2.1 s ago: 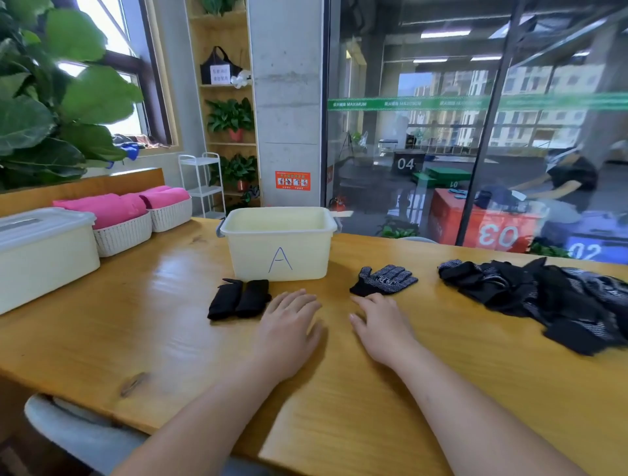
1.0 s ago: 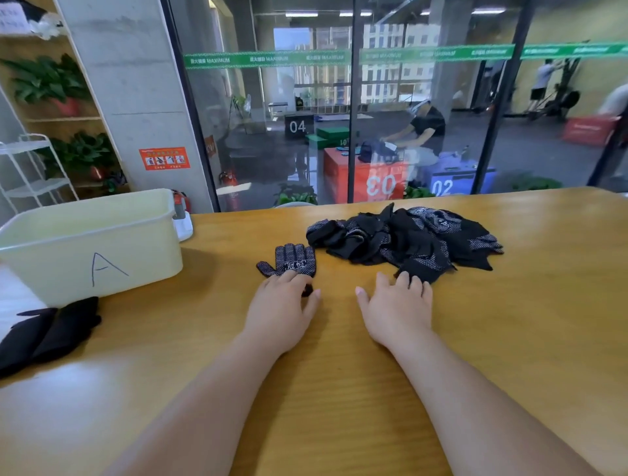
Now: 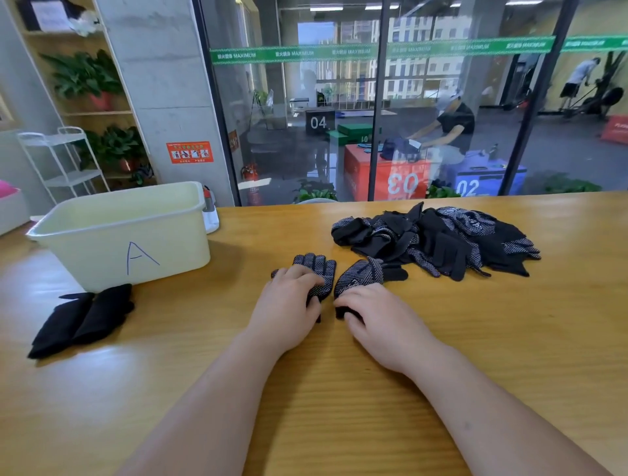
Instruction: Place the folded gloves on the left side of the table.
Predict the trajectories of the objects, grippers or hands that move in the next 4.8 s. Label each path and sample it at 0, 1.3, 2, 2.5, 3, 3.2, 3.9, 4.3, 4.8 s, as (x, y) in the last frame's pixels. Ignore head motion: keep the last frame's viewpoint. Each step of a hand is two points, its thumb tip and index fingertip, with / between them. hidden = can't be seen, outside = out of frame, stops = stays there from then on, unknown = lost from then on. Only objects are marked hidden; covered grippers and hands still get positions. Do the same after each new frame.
black dotted work glove: (312, 278) (299, 284) (301, 303) (300, 316) (298, 313) (296, 312) (295, 307) (294, 303) (311, 293)
black dotted work glove: (361, 281) (354, 294) (358, 303) (351, 323) (345, 316) (342, 312) (338, 309) (344, 307) (365, 297)
left hand: (313, 296)/(323, 278) (325, 302)/(306, 277) (325, 302)/(310, 272) (301, 307)/(300, 278) (292, 314)/(294, 301) (291, 325)/(287, 321) (292, 323)/(290, 323) (298, 326)/(297, 320) (319, 348)/(317, 315)
right hand: (348, 309)/(335, 303) (340, 313)/(339, 284) (331, 296)/(339, 271) (346, 308)/(343, 282) (351, 317)/(341, 304) (346, 325)/(339, 311) (364, 315)/(361, 320) (357, 320)/(382, 322) (385, 300)/(396, 303)

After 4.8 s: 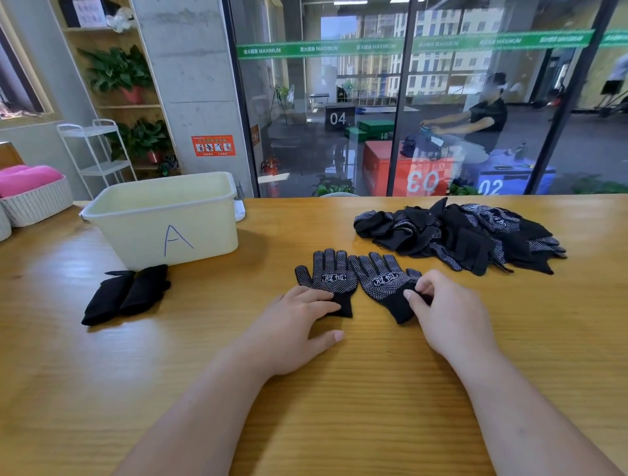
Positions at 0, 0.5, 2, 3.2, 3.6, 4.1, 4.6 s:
black dotted work glove: (332, 283) (351, 297) (341, 307) (347, 311) (344, 310) (342, 308) (348, 305)
black dotted work glove: (390, 284) (408, 252) (353, 298) (357, 307) (356, 306) (353, 305) (352, 302)
left hand: (344, 330)/(341, 300) (344, 323)/(346, 315) (347, 333)/(318, 264) (352, 343)/(325, 287) (344, 331)/(316, 277) (340, 320)/(314, 273) (337, 313)/(325, 284)
right hand: (407, 289)/(418, 292) (413, 242)/(410, 211) (368, 322)/(360, 317) (339, 296)/(341, 274) (331, 287)/(342, 261) (321, 289)/(329, 264) (363, 329)/(355, 294)

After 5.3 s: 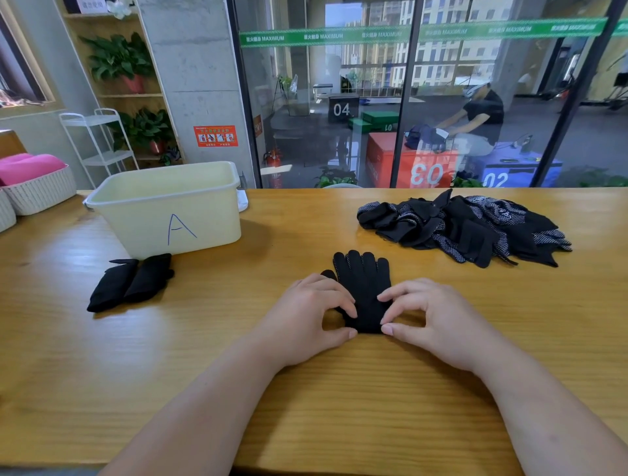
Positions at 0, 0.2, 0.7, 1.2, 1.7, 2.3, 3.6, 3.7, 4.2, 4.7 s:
left hand: (356, 331)/(356, 315) (355, 329)/(354, 316) (355, 325)/(353, 303) (348, 300)/(347, 284) (345, 301)/(348, 300) (349, 302)/(348, 291) (336, 290)/(341, 274) (336, 284)/(339, 273) (346, 295)/(352, 286) (352, 322)/(353, 277)
right hand: (382, 329)/(383, 327) (380, 337)/(380, 326) (380, 314)/(384, 313) (378, 305)/(381, 293) (378, 305)/(373, 304) (381, 300)/(375, 294) (384, 296)/(376, 285) (385, 291)/(380, 287) (391, 293)/(381, 280) (363, 323)/(371, 277)

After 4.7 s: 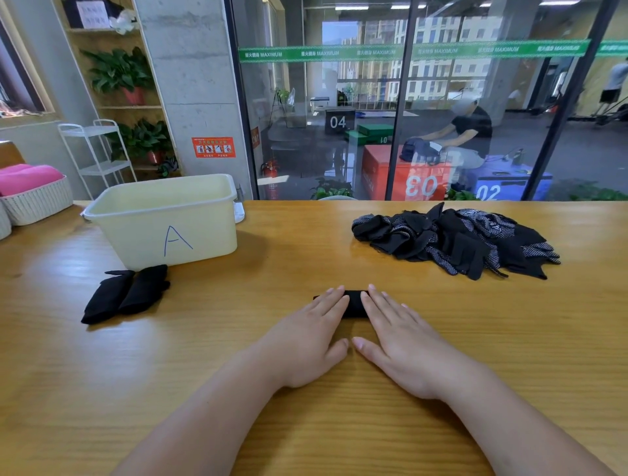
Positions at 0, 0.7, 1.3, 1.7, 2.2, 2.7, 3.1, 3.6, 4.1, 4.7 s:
black dotted work glove: (353, 304) (329, 323) (255, 311) (212, 303) (181, 289) (174, 284) stops
black dotted work glove: (354, 304) (329, 323) (255, 311) (212, 303) (181, 289) (174, 284) stops
left hand: (346, 334)/(347, 289) (321, 311)/(323, 294) (236, 309)/(239, 289) (165, 299)/(169, 285) (140, 298)/(138, 280) (141, 297)/(138, 278) (153, 299)/(147, 284) (283, 296)/(277, 275) (377, 289)/(366, 270) (374, 278)/(362, 262)
right hand: (357, 336)/(365, 289) (345, 318)/(333, 308) (268, 306)/(266, 291) (221, 298)/(225, 283) (190, 285)/(198, 272) (180, 279)/(190, 268) (186, 289)/(195, 270) (292, 287)/(298, 264) (395, 289)/(400, 269) (375, 266)/(385, 251)

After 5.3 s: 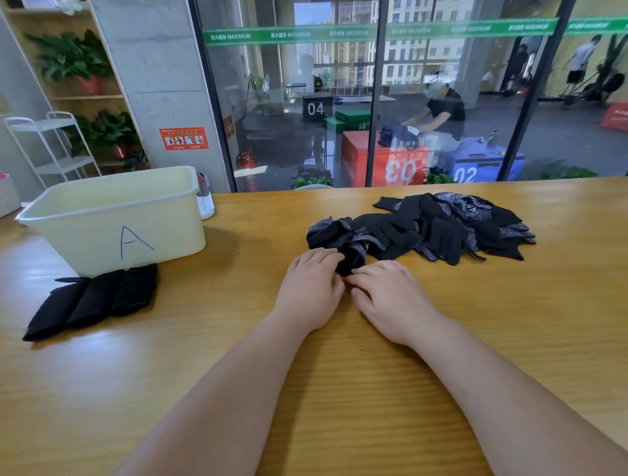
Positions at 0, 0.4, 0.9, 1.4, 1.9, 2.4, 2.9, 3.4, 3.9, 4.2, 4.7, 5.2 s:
black dotted work glove: (357, 251) (363, 258) (362, 254) (382, 268) (380, 256) (373, 294) (379, 308) (378, 317) stops
black dotted work glove: (327, 235) (328, 240) (327, 240) (327, 240) (327, 240) (327, 240) (327, 240) (336, 244) (336, 254) (320, 221) (284, 234) (312, 297)
left hand: (337, 275)/(341, 255) (333, 279)/(341, 255) (338, 277)/(333, 253) (331, 272)/(326, 250) (331, 272)/(331, 249) (324, 273)/(332, 255) (332, 277)/(341, 261) (327, 255)/(333, 228) (337, 253)/(345, 239) (316, 200)/(312, 200) (283, 199)/(290, 200) (289, 293)/(299, 296)
right hand: (353, 285)/(345, 275) (371, 277)/(363, 273) (376, 266)/(372, 257) (388, 257)/(396, 253) (392, 261)/(384, 235) (381, 288)/(368, 277) (370, 297)/(366, 279) (354, 291)/(357, 265) (365, 273)/(362, 264) (365, 272)/(362, 266) (365, 275)/(361, 270) (363, 281)/(361, 273)

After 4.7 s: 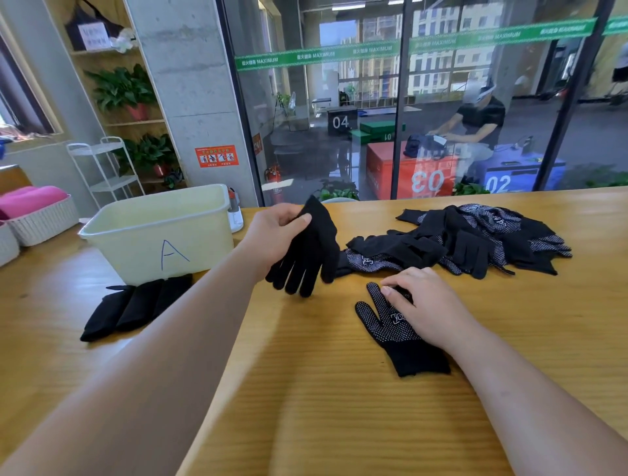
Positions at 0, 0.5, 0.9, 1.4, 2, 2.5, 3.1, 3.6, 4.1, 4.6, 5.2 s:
black dotted work glove: (400, 331) (400, 331) (396, 332) (393, 336) (390, 332) (383, 318) (376, 326) (372, 336) (371, 333) (365, 326) (367, 324)
black dotted work glove: (307, 247) (333, 308) (310, 323) (308, 333) (313, 324) (312, 320) (308, 328) (306, 328) (300, 327) (299, 324) (292, 321)
left hand: (306, 215)/(313, 215) (312, 304)/(321, 307) (314, 310)/(317, 295) (334, 310)/(324, 279) (339, 307)/(325, 277) (332, 297)/(320, 267) (319, 307)/(326, 280) (320, 318)/(324, 287) (329, 322)/(331, 292) (310, 315)/(314, 291) (304, 327)/(300, 321)
right hand: (386, 287)/(382, 283) (384, 294)/(382, 285) (373, 306)/(375, 279) (359, 316)/(369, 282) (349, 284)/(358, 260) (355, 292)/(369, 266) (338, 342)/(340, 307) (361, 319)/(362, 290) (352, 320)/(352, 290) (349, 317)/(343, 291) (376, 316)/(363, 317)

